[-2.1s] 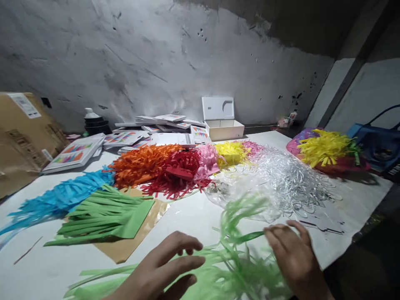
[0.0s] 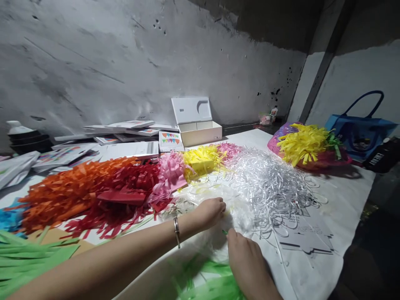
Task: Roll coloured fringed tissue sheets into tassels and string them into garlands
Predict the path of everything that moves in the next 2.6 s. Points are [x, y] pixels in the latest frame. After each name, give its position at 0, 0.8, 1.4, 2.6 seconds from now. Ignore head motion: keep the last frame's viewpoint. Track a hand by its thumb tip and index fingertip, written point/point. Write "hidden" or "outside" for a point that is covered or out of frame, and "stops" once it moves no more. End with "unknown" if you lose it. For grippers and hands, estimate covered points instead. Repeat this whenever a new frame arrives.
light green fringed tissue tassel: [224, 262] [221, 259] outside hidden
left hand: [221, 214]/[221, 219] [223, 216]/[219, 215] outside unknown
right hand: [238, 238]/[230, 244] [234, 236]/[230, 244] outside unknown

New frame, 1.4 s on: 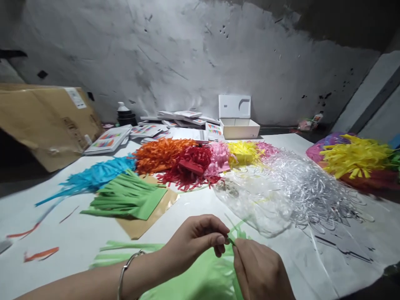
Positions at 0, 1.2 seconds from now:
light green fringed tissue tassel: [232, 246] outside
left hand: [228, 240]/[228, 236] [185, 299]/outside
right hand: [235, 249]/[232, 260] outside

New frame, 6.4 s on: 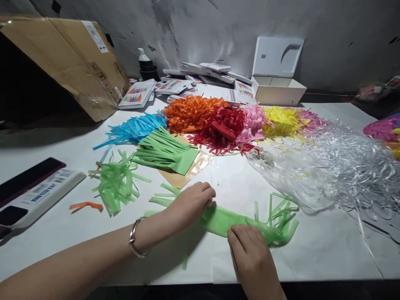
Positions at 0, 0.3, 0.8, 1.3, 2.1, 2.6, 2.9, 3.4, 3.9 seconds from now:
light green fringed tissue sheet: [222, 222] [223, 227] [225, 225] [225, 225] [229, 228] [222, 228] [227, 235] [232, 235] [231, 236]
left hand: [212, 203]/[214, 206] [215, 234]/[217, 239] [212, 214]/[206, 220] [215, 224]/[217, 224] [210, 218]/[212, 224] [219, 225]/[217, 230] [217, 227]/[215, 233] [217, 223]/[217, 229] [227, 231]/[227, 236]
right hand: [235, 239]/[226, 232] [230, 241]/[224, 236] [244, 222]/[243, 232] [233, 231]/[227, 232] [247, 225]/[243, 228] [228, 228]/[222, 236] [243, 237]/[234, 241] [250, 238]/[244, 242] [241, 237]/[233, 235]

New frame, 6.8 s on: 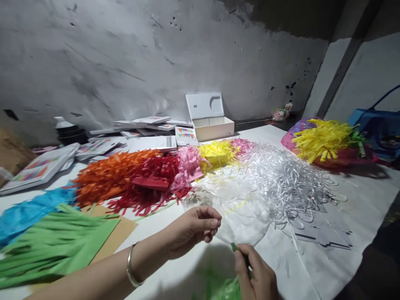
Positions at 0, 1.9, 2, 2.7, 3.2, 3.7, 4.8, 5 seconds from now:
stack of green fringed tissue: [56, 242] [56, 242] [56, 242] [48, 243] [222, 151] [241, 152] [239, 157] [239, 157]
stack of yellow fringed tissue: [218, 154] [218, 154] [218, 154] [218, 154] [218, 154] hidden outside outside
left hand: [222, 227]/[219, 222] outside outside outside [156, 177]/[164, 178] unknown

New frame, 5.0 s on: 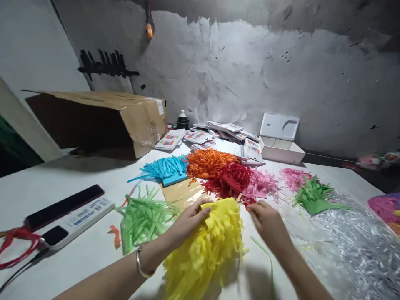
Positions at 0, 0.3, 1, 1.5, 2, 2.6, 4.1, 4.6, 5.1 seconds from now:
stack of yellow fringed tissue: [209, 243] [209, 255] [210, 254] [209, 256] [208, 254] [210, 253] [293, 183] [290, 186] [290, 186]
yellow fringed tissue sheet: hidden hidden hidden hidden hidden hidden hidden [292, 256] [244, 292]
left hand: [214, 207]/[216, 205] [220, 232]/[224, 216] [217, 230]/[226, 225] [216, 235]/[227, 226] [216, 235]/[230, 228] [220, 244]/[220, 239] [296, 188]/[295, 183] [285, 257]/[296, 262] [252, 247]/[236, 255]
right hand: [248, 214]/[246, 215] [224, 234]/[219, 239] [234, 244]/[227, 236] [234, 243]/[230, 247] [236, 239]/[229, 233] [244, 226]/[242, 225] unknown

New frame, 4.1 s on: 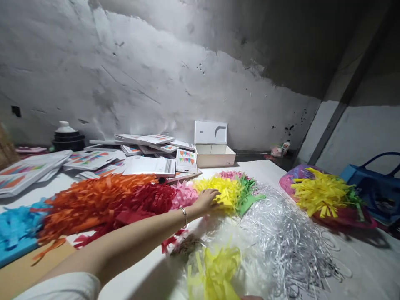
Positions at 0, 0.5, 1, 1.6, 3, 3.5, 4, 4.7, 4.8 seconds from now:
left hand: [223, 199]/[223, 192] outside unknown

